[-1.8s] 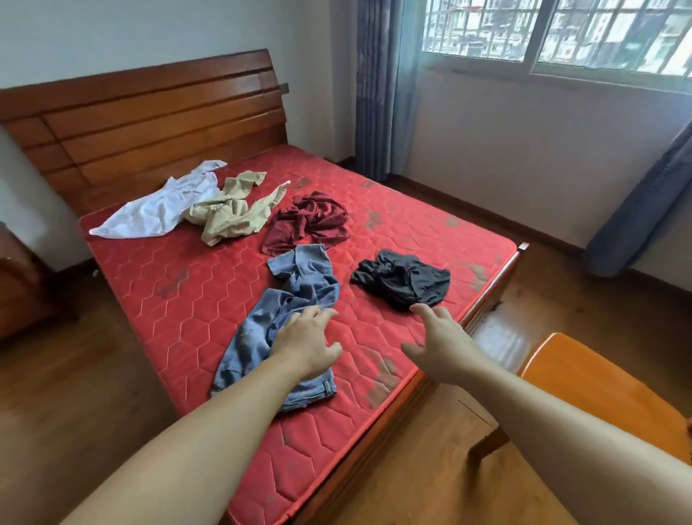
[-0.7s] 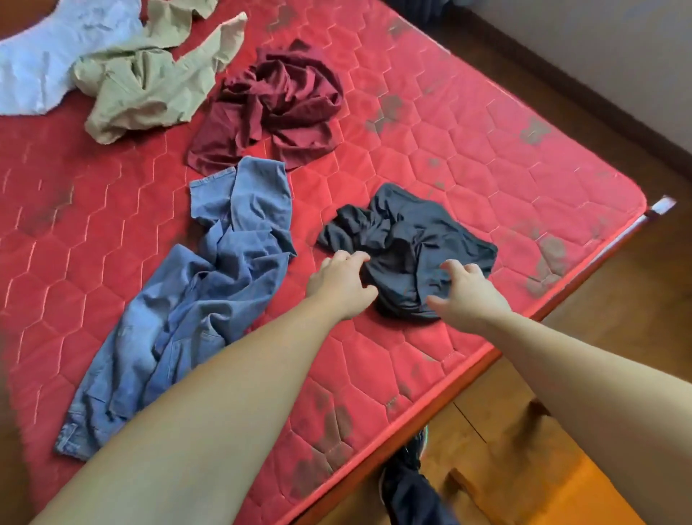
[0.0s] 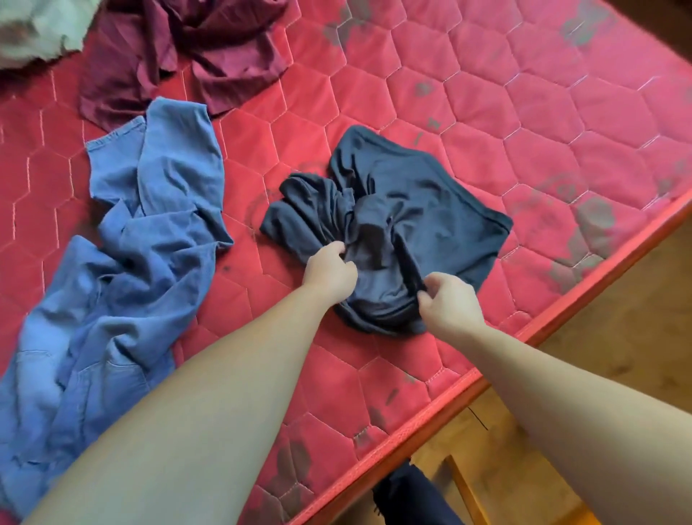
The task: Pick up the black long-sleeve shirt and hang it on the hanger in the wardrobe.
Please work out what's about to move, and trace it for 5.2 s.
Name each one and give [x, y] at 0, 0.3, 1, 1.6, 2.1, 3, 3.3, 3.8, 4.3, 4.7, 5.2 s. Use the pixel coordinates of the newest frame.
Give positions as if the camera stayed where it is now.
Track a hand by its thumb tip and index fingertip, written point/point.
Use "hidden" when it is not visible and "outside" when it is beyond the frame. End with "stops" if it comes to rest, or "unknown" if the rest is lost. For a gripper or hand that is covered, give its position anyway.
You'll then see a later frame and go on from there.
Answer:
left hand: [347, 265]/[350, 258] [338, 236]/[345, 250] unknown
right hand: [427, 293]/[430, 301] [473, 240]/[467, 238] unknown

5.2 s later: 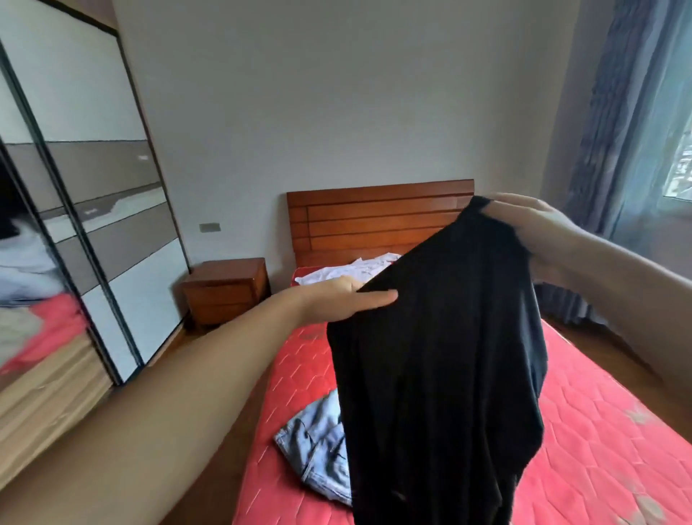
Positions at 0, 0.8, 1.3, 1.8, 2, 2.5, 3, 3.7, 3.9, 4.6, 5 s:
black long-sleeve shirt: [441, 373] outside outside outside outside outside outside outside outside outside outside
left hand: [405, 294]/[395, 285] outside outside outside outside outside outside outside outside outside outside
right hand: [472, 207]/[463, 211] [4, 206]/[46, 223] outside outside outside outside outside outside outside outside outside

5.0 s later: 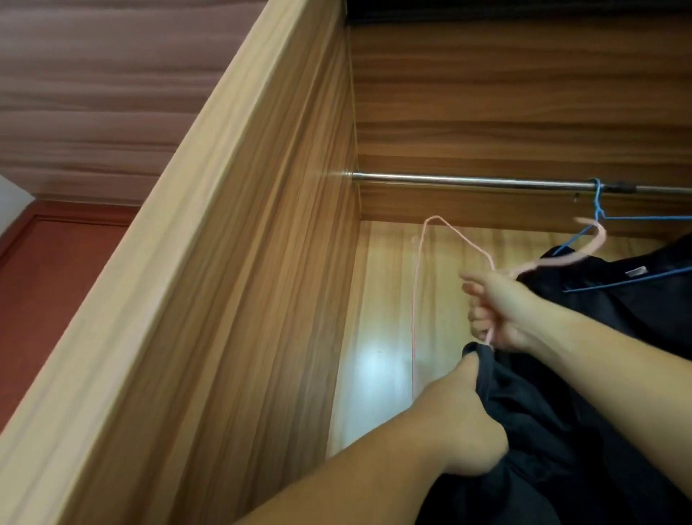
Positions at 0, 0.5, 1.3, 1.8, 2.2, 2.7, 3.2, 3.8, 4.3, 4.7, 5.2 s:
black long-sleeve shirt: [530, 455] outside hidden hidden hidden hidden hidden hidden hidden hidden hidden
pink hanger: [476, 292] outside hidden hidden hidden hidden hidden hidden hidden hidden hidden
left hand: [487, 433]/[499, 369] outside/[570, 414] unknown
right hand: [461, 279]/[465, 292] [587, 503]/outside unknown

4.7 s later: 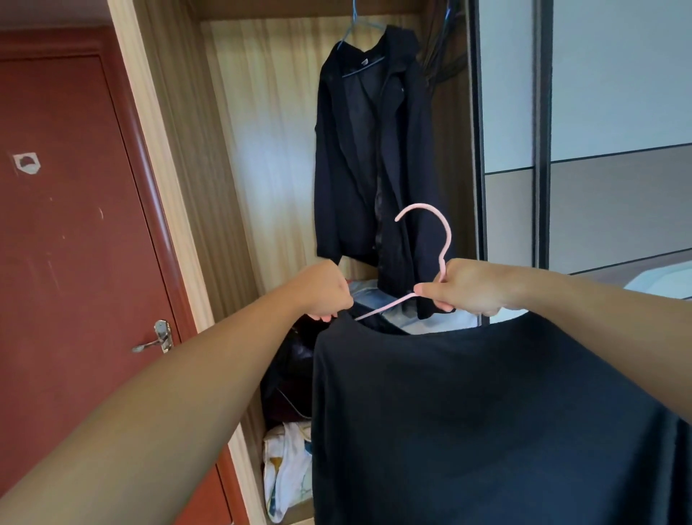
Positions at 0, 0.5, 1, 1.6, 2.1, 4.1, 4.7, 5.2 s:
black long-sleeve shirt: [487, 428] [468, 424] [408, 389] [396, 288] [335, 192] [254, 119] [253, 129] [261, 149]
pink hanger: [436, 292] [429, 281] [378, 248] [356, 156] [306, 42] [246, 34] [242, 43] [247, 35]
left hand: [339, 299]/[343, 311] [409, 285]/[416, 288] [366, 249]/[373, 248] [401, 188]/[394, 182] [350, 116]/[332, 98] [245, 138]/[254, 109] [245, 149]/[258, 120] [281, 203]/[273, 186]
right hand: [413, 285]/[454, 306] [411, 259]/[438, 286] [504, 288]/[532, 299] [407, 175]/[400, 182] [322, 70]/[324, 75] [261, 48]/[260, 56] [258, 76]/[260, 80] [275, 169]/[276, 173]

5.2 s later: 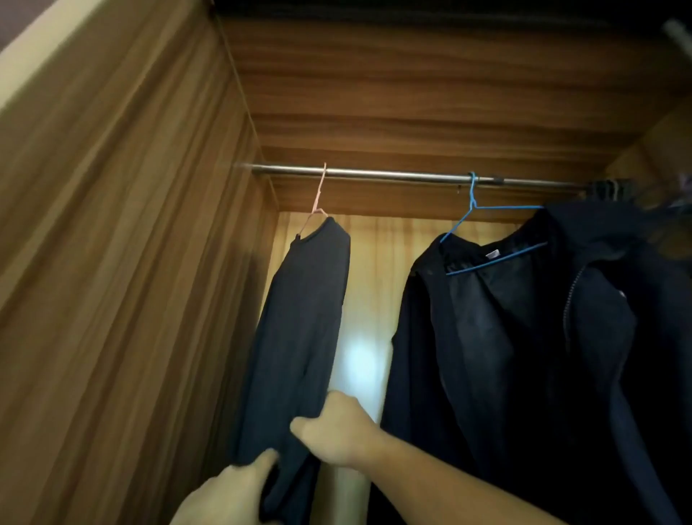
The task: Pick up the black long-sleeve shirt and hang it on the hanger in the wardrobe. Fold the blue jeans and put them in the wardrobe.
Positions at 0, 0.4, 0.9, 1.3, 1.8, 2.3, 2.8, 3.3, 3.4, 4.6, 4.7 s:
black long-sleeve shirt: [292, 363] [284, 444] outside outside hidden hidden hidden hidden hidden hidden hidden
left hand: [288, 513]/[286, 450] outside unknown
right hand: [294, 420]/[298, 426] outside unknown

